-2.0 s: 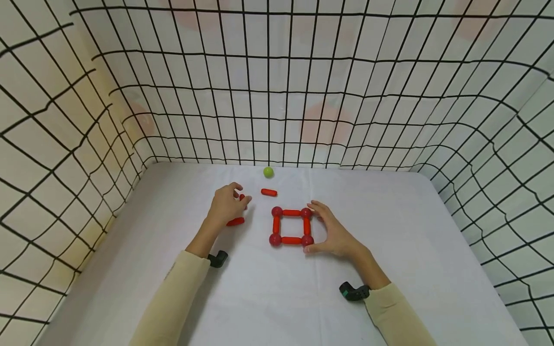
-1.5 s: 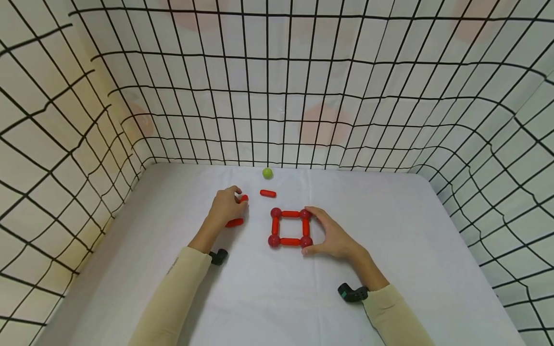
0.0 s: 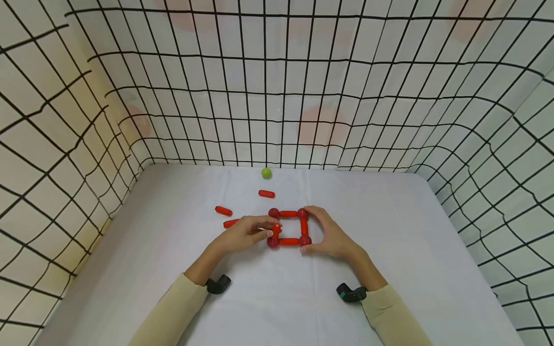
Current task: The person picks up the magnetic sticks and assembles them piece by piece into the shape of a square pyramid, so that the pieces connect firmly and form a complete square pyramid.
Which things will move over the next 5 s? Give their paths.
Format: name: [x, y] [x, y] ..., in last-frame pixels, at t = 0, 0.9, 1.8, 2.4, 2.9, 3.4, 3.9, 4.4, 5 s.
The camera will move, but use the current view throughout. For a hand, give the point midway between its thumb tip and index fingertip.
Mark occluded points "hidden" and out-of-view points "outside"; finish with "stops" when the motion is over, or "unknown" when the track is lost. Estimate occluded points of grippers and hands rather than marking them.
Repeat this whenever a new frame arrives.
red magnetic stick: [276, 232] [291, 234] [300, 228] [300, 228] [300, 228] [300, 228] [300, 228] [307, 220] [304, 206]
red magnetic stick: [223, 210] [223, 210] [221, 210] [219, 209] [232, 204] [273, 222] [276, 224] [281, 228] [294, 227]
left hand: [280, 229] [274, 227] [258, 213] [228, 208] [241, 206] [277, 220] [281, 221] [272, 217] [274, 227]

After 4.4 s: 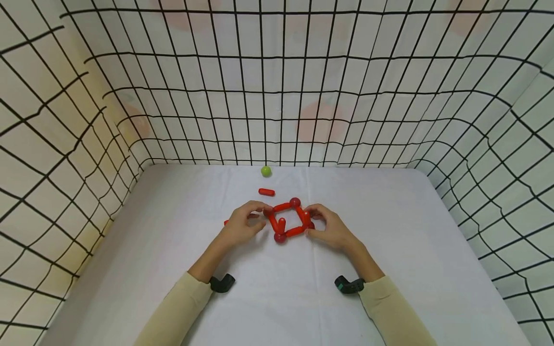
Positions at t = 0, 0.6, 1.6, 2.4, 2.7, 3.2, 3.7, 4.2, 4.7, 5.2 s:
red magnetic stick: [307, 218] [304, 204] [300, 200] [300, 200] [300, 200] [300, 200] [300, 200] [285, 197] [279, 200] [278, 199]
red magnetic stick: [281, 226] [294, 225] [301, 222] [301, 222] [301, 222] [301, 222] [301, 222] [302, 214] [303, 207] [303, 202]
red magnetic stick: [227, 223] [227, 223] [233, 221] [256, 216] [267, 216] [273, 222] [273, 221] [281, 230] [295, 230] [302, 225]
left hand: [273, 216] [274, 225] [248, 221] [262, 216] [272, 215] [278, 218] [277, 217] [270, 217] [275, 230] [276, 222]

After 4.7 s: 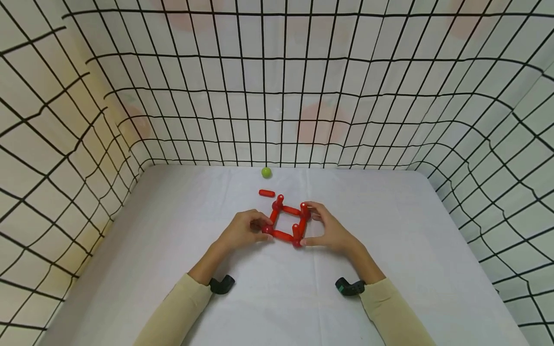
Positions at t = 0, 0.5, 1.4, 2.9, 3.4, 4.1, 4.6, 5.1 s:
red magnetic stick: [296, 232] [303, 226] [302, 220] [302, 220] [301, 220] stops
red magnetic stick: [267, 193] [267, 193] [266, 194] [275, 220] [278, 218] stops
left hand: [276, 231] [276, 223] [271, 196] [279, 219] [282, 217] [286, 217] [282, 211] [285, 209]

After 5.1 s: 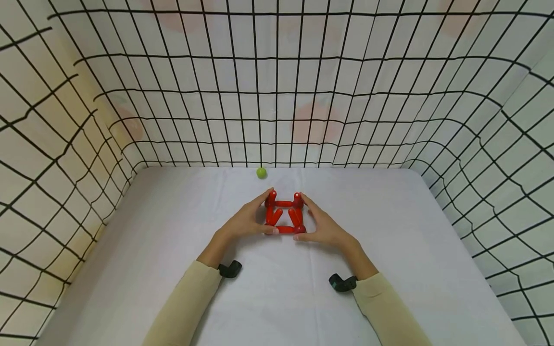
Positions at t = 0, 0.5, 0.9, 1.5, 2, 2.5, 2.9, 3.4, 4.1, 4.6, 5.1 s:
green magnetic ball: [261, 173] [261, 173] [261, 173] [261, 173] [261, 173] [261, 173] [262, 178] [261, 186] [286, 204] stops
left hand: [280, 209] [282, 209] [283, 211] [283, 211] [271, 190] [269, 174] [268, 178] [269, 186] [291, 204] [290, 206] [289, 209]

